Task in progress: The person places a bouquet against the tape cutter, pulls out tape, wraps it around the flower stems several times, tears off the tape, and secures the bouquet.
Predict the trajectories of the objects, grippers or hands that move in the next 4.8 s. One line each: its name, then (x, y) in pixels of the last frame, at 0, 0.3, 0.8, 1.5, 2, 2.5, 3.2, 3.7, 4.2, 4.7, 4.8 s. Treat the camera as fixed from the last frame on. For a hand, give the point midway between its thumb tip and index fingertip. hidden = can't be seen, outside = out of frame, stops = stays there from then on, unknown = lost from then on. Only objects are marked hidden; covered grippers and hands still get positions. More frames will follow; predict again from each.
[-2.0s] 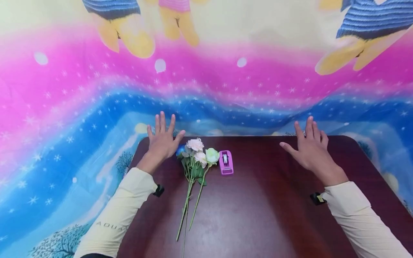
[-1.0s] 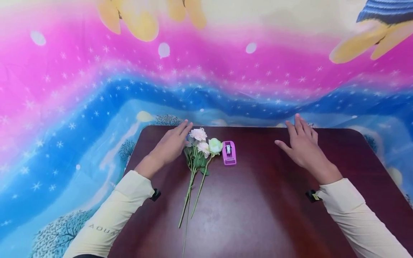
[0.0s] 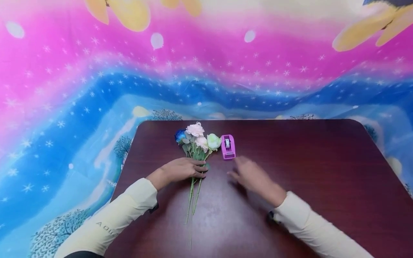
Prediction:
bouquet of artificial flowers: (196, 154) (193, 157) (183, 162) (179, 158) (184, 150) (185, 158) (184, 165) (184, 166) (182, 165) (183, 171) (183, 172)
left hand: (201, 174) (199, 176) (199, 178) (201, 174) (207, 168) (213, 171) (219, 170) stops
right hand: (232, 170) (205, 194) (205, 194) (210, 187) (208, 181) (218, 184) (232, 178) (237, 174) (236, 174) (243, 171) (243, 170)

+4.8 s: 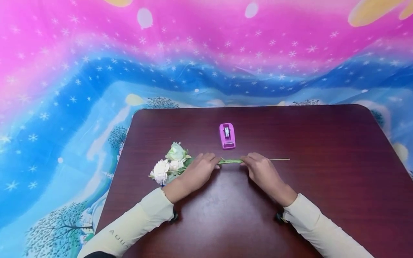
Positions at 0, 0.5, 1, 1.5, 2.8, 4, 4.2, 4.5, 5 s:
bouquet of artificial flowers: (181, 165) (185, 153) (187, 150) stops
left hand: (220, 161) (217, 156) (219, 153) (221, 152) stops
right hand: (243, 162) (237, 151) (231, 145) (229, 143) (231, 138) (233, 146) stops

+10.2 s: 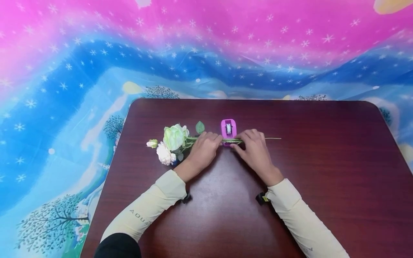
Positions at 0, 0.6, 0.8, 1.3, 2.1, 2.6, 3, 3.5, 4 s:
right hand: (236, 141) (236, 140) (236, 140) (237, 141) (241, 143) (238, 150) stops

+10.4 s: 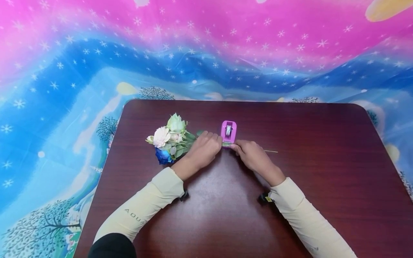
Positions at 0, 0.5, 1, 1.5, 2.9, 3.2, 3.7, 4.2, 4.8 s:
left hand: (218, 144) (220, 143) (220, 147) (222, 149) (223, 153) (221, 148) (220, 143) (223, 144) (223, 144)

